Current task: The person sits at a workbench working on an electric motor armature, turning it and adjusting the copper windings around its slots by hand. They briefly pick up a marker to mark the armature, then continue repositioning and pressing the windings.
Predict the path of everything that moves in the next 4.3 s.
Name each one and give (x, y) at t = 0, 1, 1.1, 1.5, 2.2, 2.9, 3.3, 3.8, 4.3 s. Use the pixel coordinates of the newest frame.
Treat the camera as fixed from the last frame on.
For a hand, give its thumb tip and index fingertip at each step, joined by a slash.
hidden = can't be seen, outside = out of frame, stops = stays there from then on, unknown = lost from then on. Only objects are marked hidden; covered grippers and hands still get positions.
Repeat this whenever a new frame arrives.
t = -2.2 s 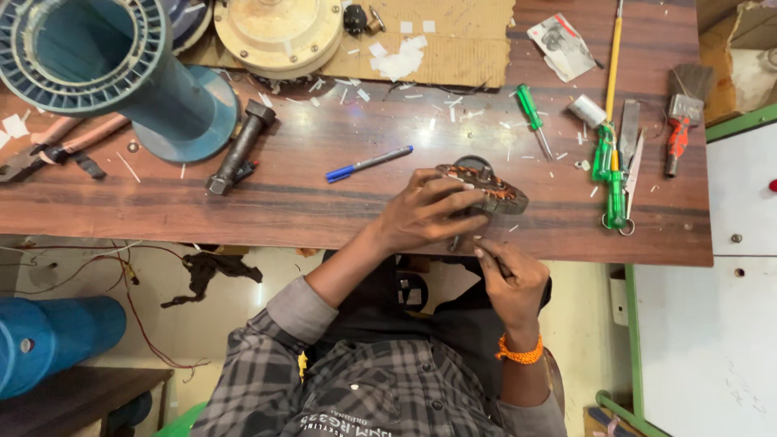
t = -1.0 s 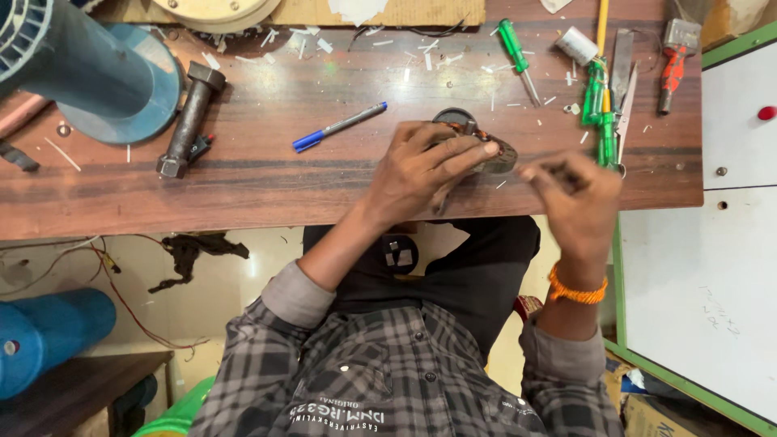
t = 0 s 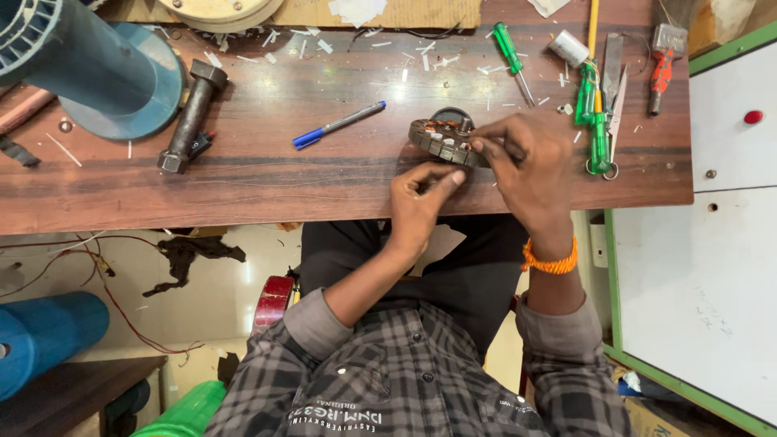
left hand: (460, 177)/(461, 173) (470, 193)/(488, 161) (468, 197)/(487, 183) (455, 186)/(466, 173) (463, 164)/(452, 167) (468, 185)/(489, 159) (455, 179)/(457, 168) (465, 163)/(461, 169) (479, 179)/(473, 151)
right hand: (479, 137)/(485, 133) (471, 192)/(477, 191) (475, 187)/(481, 186) (474, 222)/(482, 207) (493, 110)/(496, 106) (474, 187)/(481, 185) (479, 206)/(482, 199) (488, 131)/(495, 128) (526, 126)/(530, 126)

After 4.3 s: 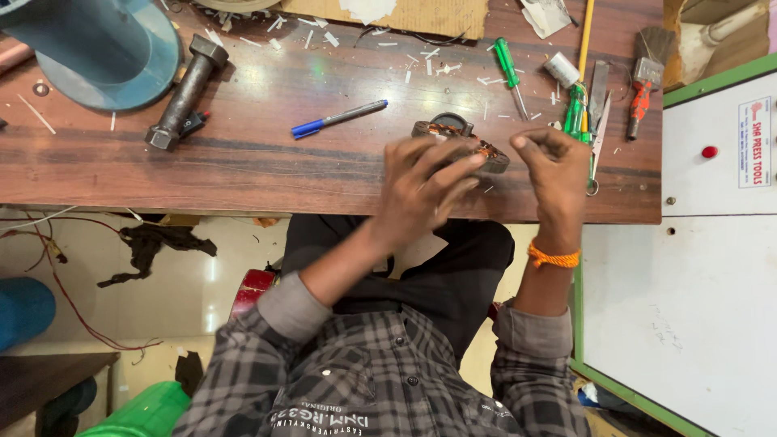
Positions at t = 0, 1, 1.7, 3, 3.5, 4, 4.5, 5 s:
left hand: (470, 186)/(469, 156) (452, 182)/(450, 174) (457, 167)/(445, 169) (458, 197)/(458, 174) (449, 174)/(446, 172) (456, 176)/(451, 160) (459, 177)/(489, 134) (446, 185)/(448, 175)
right hand: (514, 140)/(517, 141) (459, 221)/(465, 214) (484, 133)/(487, 131) (462, 204)/(464, 199) (483, 150)/(488, 144) (504, 139)/(506, 134) (479, 204)/(479, 196) (473, 215)/(479, 207)

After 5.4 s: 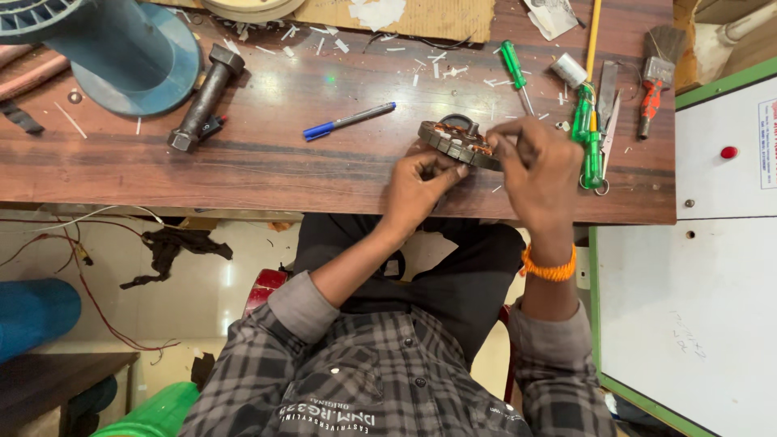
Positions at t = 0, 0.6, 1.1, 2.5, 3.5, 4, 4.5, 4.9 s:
left hand: (463, 171)/(458, 176) (469, 168)/(458, 172) (463, 171)/(503, 119) (446, 182)/(479, 183) (467, 175)/(458, 171) (466, 176)/(494, 116) (459, 186)/(494, 177) (450, 185)/(463, 174)
right hand: (495, 137)/(500, 133) (510, 133)/(513, 130) (551, 154)/(554, 152) (462, 220)/(466, 213) (505, 131)/(508, 127) (535, 171)/(536, 166) (474, 205)/(473, 198) (471, 219)/(477, 212)

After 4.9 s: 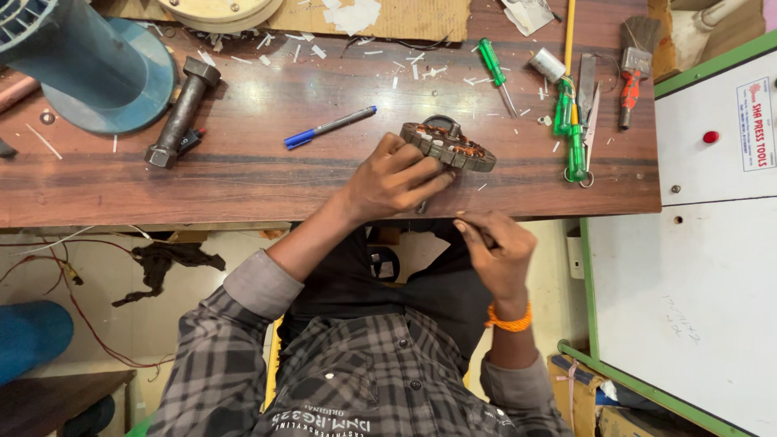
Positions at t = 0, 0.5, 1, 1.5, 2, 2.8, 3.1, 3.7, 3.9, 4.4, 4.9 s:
left hand: (435, 186)/(447, 173) (452, 173)/(444, 174) (469, 182)/(484, 150) (459, 181)/(488, 143) (445, 190)/(449, 176) (454, 181)/(450, 172) (454, 176)/(489, 142) (450, 173)/(482, 150) (452, 174)/(480, 145) (447, 201)/(453, 176) (440, 177)/(434, 176)
right hand: (457, 218)/(464, 211) (479, 134)/(485, 129) (534, 140)/(539, 143) (463, 203)/(466, 198) (475, 222)/(479, 212) (498, 140)/(503, 138) (513, 170)/(516, 166) (484, 186)/(491, 179) (477, 193)/(482, 188) (451, 212)/(456, 204) (468, 157)/(474, 152)

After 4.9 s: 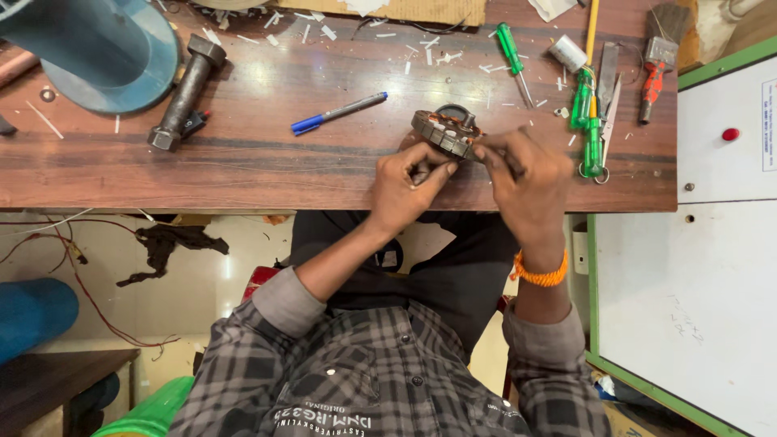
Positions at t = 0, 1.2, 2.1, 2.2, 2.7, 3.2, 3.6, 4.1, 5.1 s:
left hand: (451, 168)/(444, 167) (465, 203)/(483, 180) (456, 160)/(451, 165) (457, 158)/(450, 163) (461, 165)/(487, 114) (460, 196)/(464, 169) (450, 168)/(445, 162) (459, 155)/(456, 154) (463, 202)/(480, 177)
right hand: (480, 148)/(487, 143) (471, 182)/(478, 186) (487, 118)/(489, 114) (502, 120)/(503, 115) (512, 179)/(513, 175) (460, 192)/(467, 192) (483, 190)/(489, 182) (490, 116)/(495, 115) (462, 201)/(467, 196)

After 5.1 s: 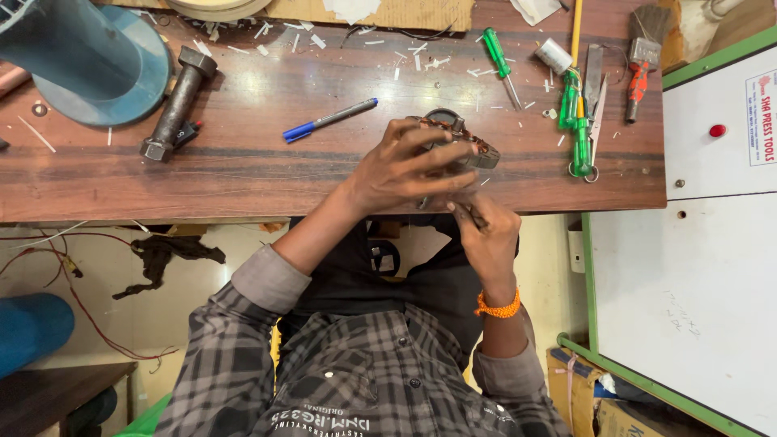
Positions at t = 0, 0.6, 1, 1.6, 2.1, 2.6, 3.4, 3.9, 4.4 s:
left hand: (455, 204)/(471, 180) (448, 174)/(441, 174) (458, 162)/(457, 162) (450, 167)/(481, 123) (451, 200)/(457, 177) (450, 169)/(444, 168) (462, 173)/(446, 165) (458, 168)/(481, 112) (432, 171)/(471, 168)
right hand: (455, 204)/(460, 199) (486, 164)/(488, 159) (489, 113)/(493, 106) (512, 183)/(512, 175) (457, 194)/(460, 192) (482, 165)/(484, 162) (496, 118)/(500, 114) (491, 191)/(496, 189) (455, 189)/(456, 187)

